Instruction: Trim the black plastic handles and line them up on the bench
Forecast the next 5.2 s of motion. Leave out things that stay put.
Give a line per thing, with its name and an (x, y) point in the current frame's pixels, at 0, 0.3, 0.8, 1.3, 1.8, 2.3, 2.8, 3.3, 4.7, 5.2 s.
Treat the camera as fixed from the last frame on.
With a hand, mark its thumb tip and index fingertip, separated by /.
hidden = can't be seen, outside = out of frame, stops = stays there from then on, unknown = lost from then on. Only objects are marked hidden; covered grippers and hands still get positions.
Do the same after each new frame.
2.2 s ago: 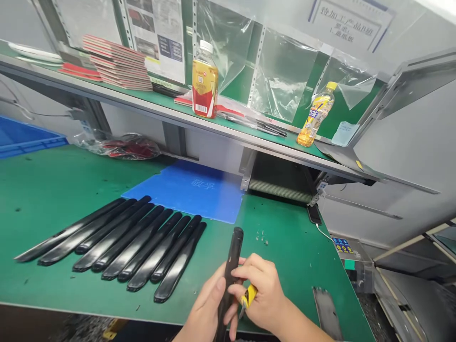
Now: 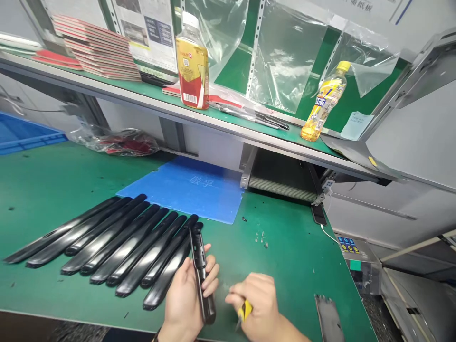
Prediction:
yellow utility knife: (244, 312) (264, 263) (277, 238) (271, 242) (256, 266) (254, 278) (247, 300) (241, 312) (240, 323) (243, 338)
narrow black plastic handle: (202, 274) (206, 274) (217, 300) (223, 302) (219, 290) (218, 290) (214, 285) (197, 280) (189, 307) (193, 309)
left hand: (199, 255)/(209, 249) (207, 255)/(213, 254) (220, 282)/(228, 279) (225, 281)/(236, 281) (222, 265)/(227, 279) (220, 266)/(226, 280) (211, 261)/(213, 283) (191, 253)/(202, 264) (203, 309)/(205, 324) (208, 322)/(206, 336)
right hand: (227, 298)/(230, 294) (259, 266)/(253, 260) (237, 275)/(257, 252) (235, 262)/(258, 255) (214, 302)/(241, 285) (213, 312)/(239, 298) outside/(231, 323) outside (230, 338)/(223, 331) outside

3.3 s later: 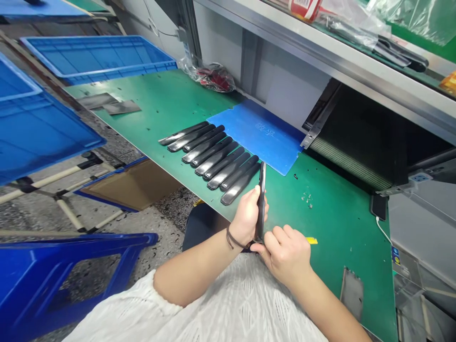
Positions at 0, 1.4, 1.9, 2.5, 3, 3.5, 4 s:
yellow utility knife: (291, 241) (294, 247) (298, 257) (317, 244) (313, 239) (320, 233) (326, 225)
narrow black plastic handle: (261, 202) (261, 215) (264, 218) (268, 222) (271, 257) (277, 243) (270, 247)
left hand: (262, 182)/(265, 194) (273, 222)/(269, 232) (277, 231)/(269, 239) (277, 218)/(273, 234) (283, 225)/(278, 241) (283, 225)/(274, 243) (283, 222)/(276, 241)
right hand: (251, 248)/(271, 251) (285, 251)/(280, 244) (262, 268)/(284, 257) (272, 253)/(287, 245) (299, 233)/(296, 236) (287, 241)/(295, 231) (287, 232)/(304, 237)

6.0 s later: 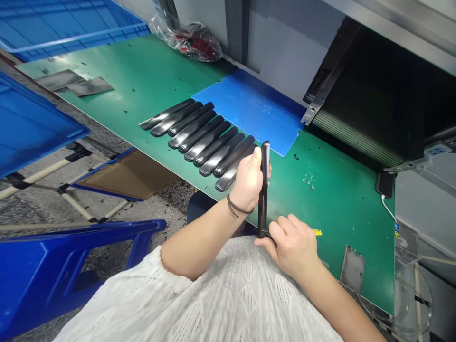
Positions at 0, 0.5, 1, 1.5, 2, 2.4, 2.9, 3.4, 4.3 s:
yellow utility knife: (296, 233) (301, 235) (322, 223) (323, 226) (336, 220) (298, 216) (298, 229) (303, 234) (332, 231)
narrow black plastic handle: (264, 190) (253, 177) (270, 209) (276, 221) (274, 208) (258, 201) (264, 184) (254, 195) (262, 204)
left hand: (259, 141)/(268, 163) (239, 133)/(254, 154) (273, 198)/(272, 218) (279, 219)/(275, 229) (278, 213)/(278, 220) (248, 158)/(258, 183) (230, 153)/(230, 151) (264, 193)/(259, 207) (271, 194)/(264, 213)
right hand: (255, 239)/(275, 241) (282, 226)/(276, 221) (288, 236)/(295, 223) (285, 251)/(295, 230) (281, 235)/(299, 234) (282, 221)/(284, 213) (281, 219)/(280, 215) (289, 231)/(282, 223) (277, 241)/(293, 233)

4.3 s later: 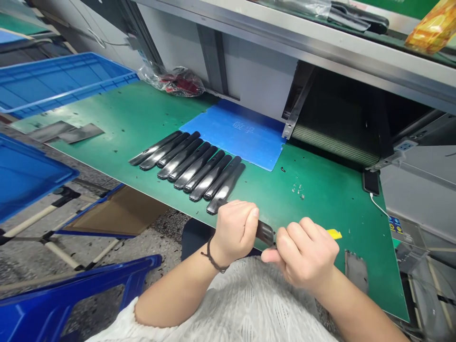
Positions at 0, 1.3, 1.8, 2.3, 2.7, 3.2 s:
yellow utility knife: (313, 237) (312, 214) (311, 213) (318, 212) (301, 217) hidden
narrow black plastic handle: (248, 221) (258, 243) (259, 244) (258, 245) (261, 230) (260, 227)
left hand: (255, 209)/(251, 230) (271, 208)/(270, 232) (274, 215)/(269, 237) (273, 213)/(268, 237) (272, 214)/(264, 231) (271, 222)/(264, 233)
right hand: (262, 256)/(281, 245) (276, 220)/(289, 229) (282, 223)/(296, 221) (274, 221)/(296, 226) (282, 217)/(284, 210) unknown

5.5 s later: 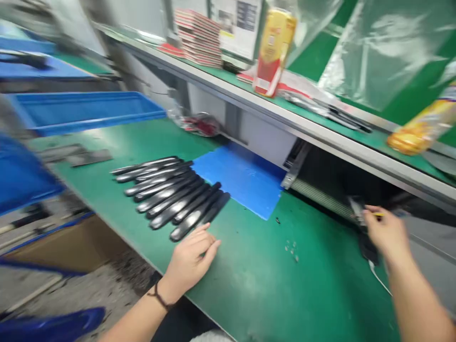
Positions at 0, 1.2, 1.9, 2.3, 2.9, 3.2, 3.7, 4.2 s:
yellow utility knife: hidden (247, 332) (255, 321) (274, 313) (251, 335) (239, 336) (293, 237) (210, 280)
wide black plastic handle: hidden (219, 328) (230, 311) (223, 311) (175, 288) outside outside outside
left hand: (222, 241)/(224, 245) (217, 290)/(241, 278) (231, 291)/(248, 276) (232, 286)/(247, 276) (178, 312)/(200, 282) outside outside outside

